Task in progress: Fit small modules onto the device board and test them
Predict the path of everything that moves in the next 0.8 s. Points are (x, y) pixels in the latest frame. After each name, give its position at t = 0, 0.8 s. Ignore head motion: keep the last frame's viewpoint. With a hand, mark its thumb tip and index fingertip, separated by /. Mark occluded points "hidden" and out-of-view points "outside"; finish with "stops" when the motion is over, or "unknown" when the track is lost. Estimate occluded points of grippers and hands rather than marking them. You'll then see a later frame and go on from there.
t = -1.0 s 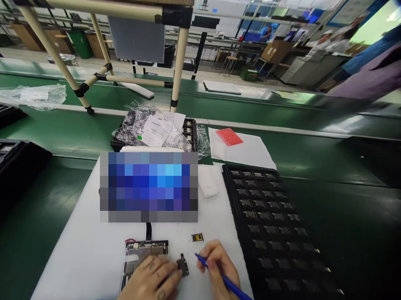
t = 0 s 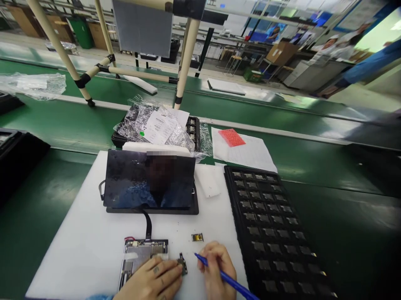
blue marker pen: (226, 277) (204, 276)
left hand: (177, 295)/(184, 281) (140, 278)/(144, 288)
right hand: (210, 251)/(206, 265) (190, 266)/(185, 265)

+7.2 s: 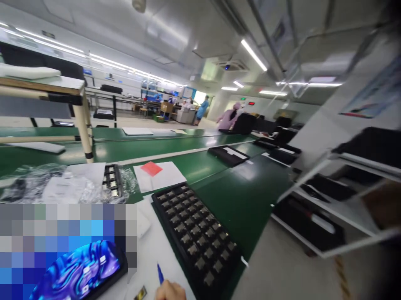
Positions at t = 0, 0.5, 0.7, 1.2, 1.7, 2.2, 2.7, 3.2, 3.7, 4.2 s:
blue marker pen: hidden (158, 291) (149, 294) outside outside outside outside outside outside outside
small black SIM tray with yellow card: (141, 293) outside outside outside outside outside outside hidden hidden hidden

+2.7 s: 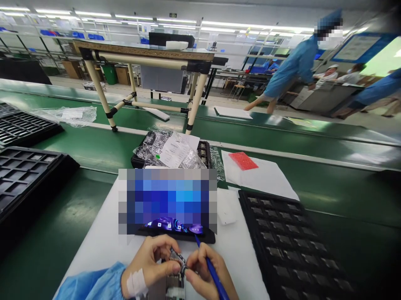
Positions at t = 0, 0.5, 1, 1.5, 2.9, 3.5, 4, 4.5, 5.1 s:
blue marker pen: (212, 271) (212, 271) (212, 270) (212, 272) (217, 278) (222, 297) outside outside outside
small card-slot circuit module: (177, 258) (178, 260) (176, 261) (178, 261) (181, 269) (188, 283) (193, 293) (191, 286) (190, 285)
left hand: (182, 269)/(179, 258) (185, 270)/(180, 261) (181, 269)/(180, 260) (180, 262)/(178, 235) (182, 272)/(181, 260) (163, 233)/(167, 215) outside (169, 299)/(180, 290) (170, 294)/(181, 287)
right hand: (186, 274)/(202, 271) (186, 270)/(202, 271) (184, 266)/(201, 277) (185, 266)/(196, 277) (186, 275)/(194, 282) unknown

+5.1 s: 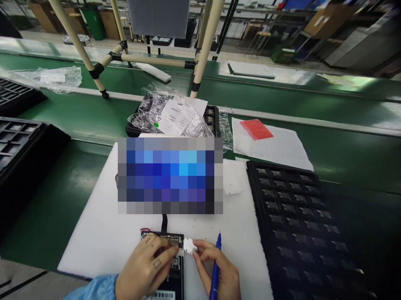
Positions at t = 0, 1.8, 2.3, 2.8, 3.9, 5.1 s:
blue marker pen: (216, 267) (220, 251) (217, 253) (214, 255) stops
left hand: (169, 254)/(179, 248) (174, 246)/(179, 253) unknown
right hand: (196, 252)/(201, 265) (204, 245)/(205, 258) unknown

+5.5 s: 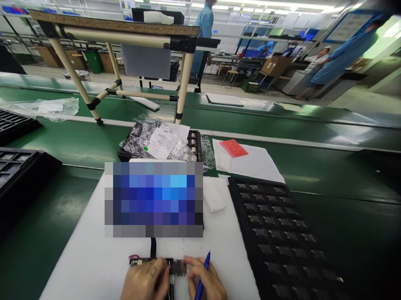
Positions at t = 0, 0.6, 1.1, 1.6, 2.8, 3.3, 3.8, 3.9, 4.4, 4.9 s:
blue marker pen: (203, 277) (203, 276) (203, 277) (198, 282) hidden hidden (222, 294) (225, 295) outside outside
small card-slot circuit module: (179, 268) (179, 267) (180, 267) (179, 268) outside outside outside outside (191, 290) (192, 285)
left hand: (162, 264)/(164, 276) (163, 264)/(163, 275) (163, 266)/(164, 278) (163, 271)/(166, 279) (180, 298)/outside unknown
right hand: (198, 273)/(189, 281) (197, 272)/(189, 281) (196, 272)/(189, 280) (189, 274)/(186, 282) unknown

